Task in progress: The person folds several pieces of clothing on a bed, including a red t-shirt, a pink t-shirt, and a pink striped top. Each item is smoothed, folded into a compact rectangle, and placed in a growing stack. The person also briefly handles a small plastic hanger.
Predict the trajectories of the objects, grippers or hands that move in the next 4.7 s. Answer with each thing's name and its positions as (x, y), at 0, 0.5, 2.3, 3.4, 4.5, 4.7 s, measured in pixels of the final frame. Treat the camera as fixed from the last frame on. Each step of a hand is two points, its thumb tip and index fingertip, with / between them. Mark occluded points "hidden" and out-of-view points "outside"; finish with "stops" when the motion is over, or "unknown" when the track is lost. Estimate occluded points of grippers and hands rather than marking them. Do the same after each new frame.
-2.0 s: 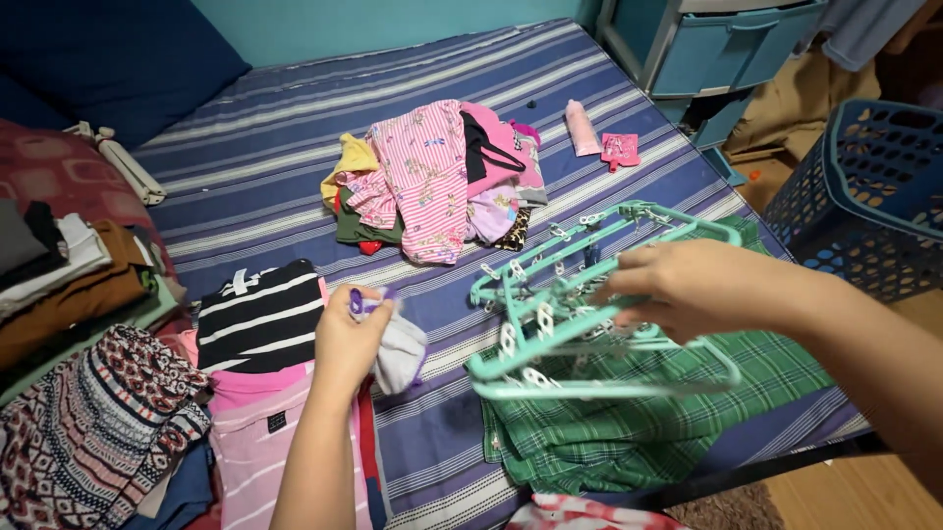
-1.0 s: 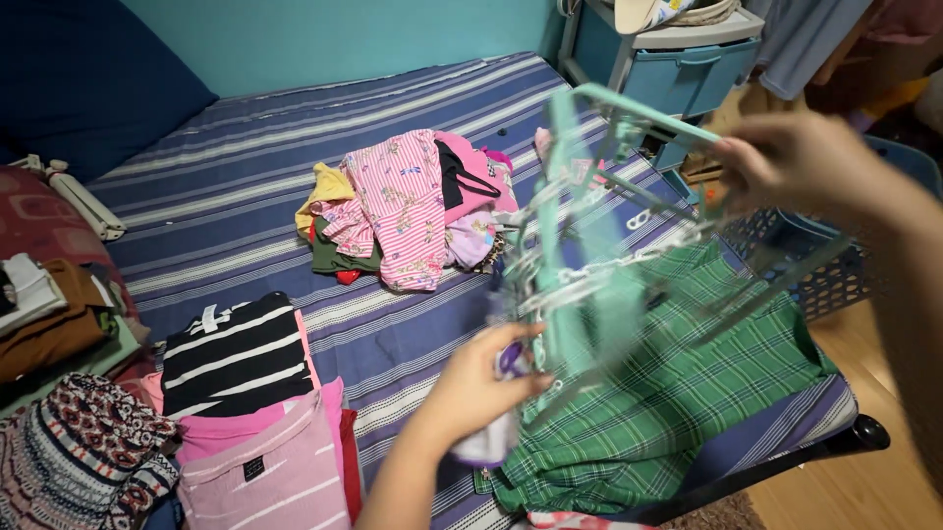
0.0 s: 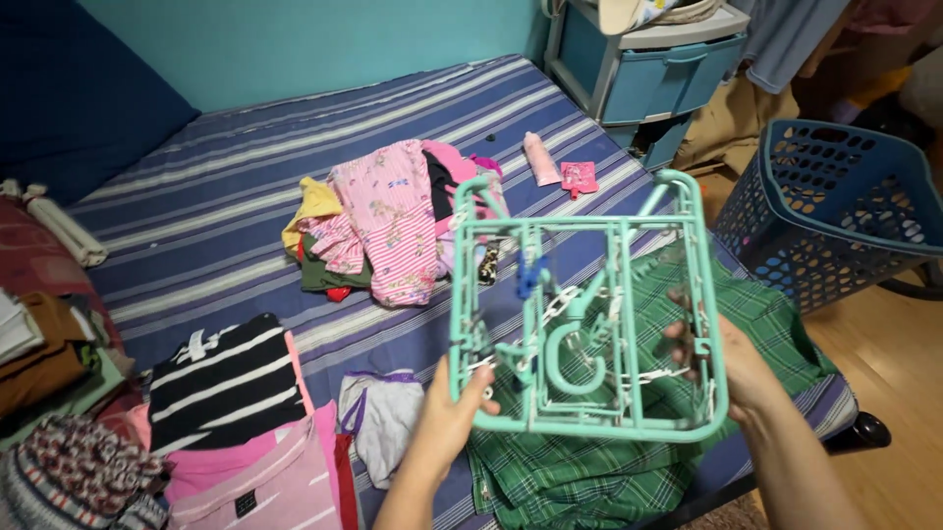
mint green plastic clip hanger: (582, 312) (539, 305) (132, 246) (170, 266) stops
light gray underwear with purple trim: (382, 423) (382, 423) (361, 424) (418, 405) (431, 294) (410, 272)
left hand: (485, 371)/(482, 361) (434, 375)/(440, 369) (414, 425)/(407, 412) (395, 380)/(427, 363) (318, 318)/(337, 322) (297, 308)/(317, 296)
right hand: (683, 320)/(670, 296) (669, 361)/(656, 307) (228, 252)/(247, 235) (468, 424)/(443, 363) (495, 179)/(490, 179) (519, 170)/(489, 146)

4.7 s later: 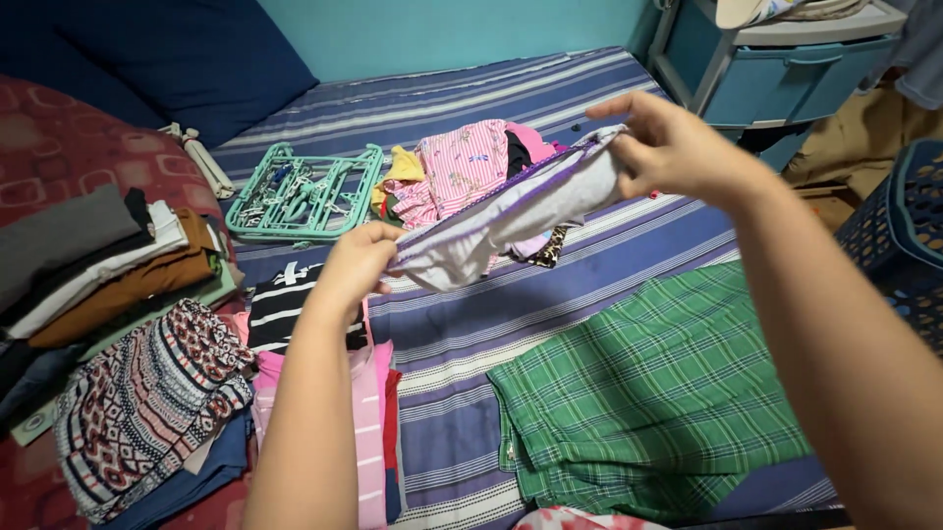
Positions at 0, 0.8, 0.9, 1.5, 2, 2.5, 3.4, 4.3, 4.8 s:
light gray underwear with purple trim: (504, 218) (506, 314) (506, 297) (509, 280) (478, 308) (541, 353) (556, 340) (536, 284) (524, 335)
left hand: (395, 249)/(412, 242) (412, 287)/(422, 268) (398, 303)/(413, 273) (433, 317)/(428, 246) (467, 308)/(439, 280) (523, 328)/(520, 325) (460, 295)/(453, 294) (445, 264)/(444, 237) (423, 284)/(427, 259)
right hand: (618, 150)/(592, 125) (635, 305)/(566, 271) (635, 288)/(567, 255) (626, 284)/(578, 239) (510, 311)/(486, 293) (567, 316)/(548, 294) (552, 268)/(554, 299) (632, 286)/(618, 291) (584, 307)/(584, 306)

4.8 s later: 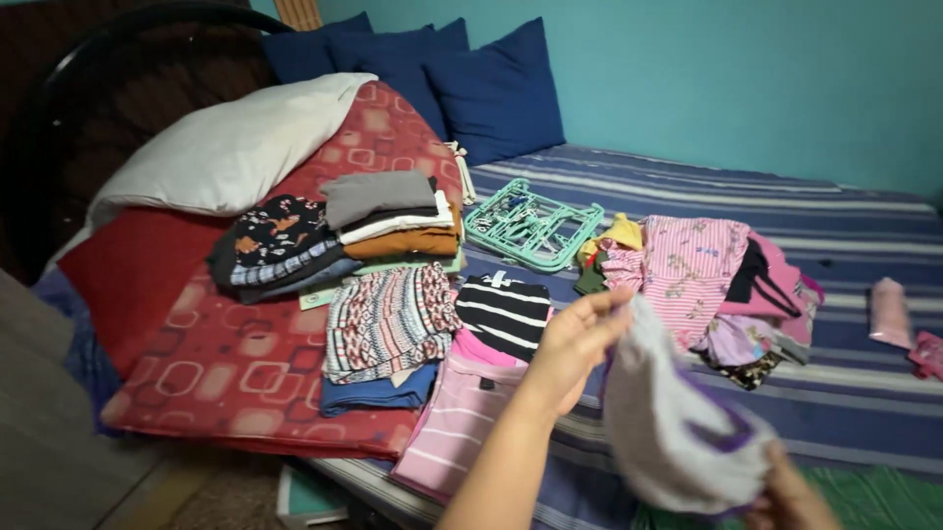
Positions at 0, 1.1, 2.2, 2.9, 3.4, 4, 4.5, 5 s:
light gray underwear with purple trim: (678, 420) (836, 364) (804, 421) (797, 341) (666, 439) (650, 412) (643, 411) (622, 397)
left hand: (621, 320)/(629, 301) (696, 395)/(676, 384) (645, 307)/(643, 317) (682, 280)/(686, 267) (572, 427)/(569, 424) (630, 451)/(648, 408) (641, 446)/(640, 408) (568, 381)/(610, 382)
right hand: (749, 429)/(746, 429) outside/(932, 397) outside outside (790, 502)/(774, 489) (686, 464)/(694, 399) (661, 439)/(677, 393) (595, 469)/(583, 398)

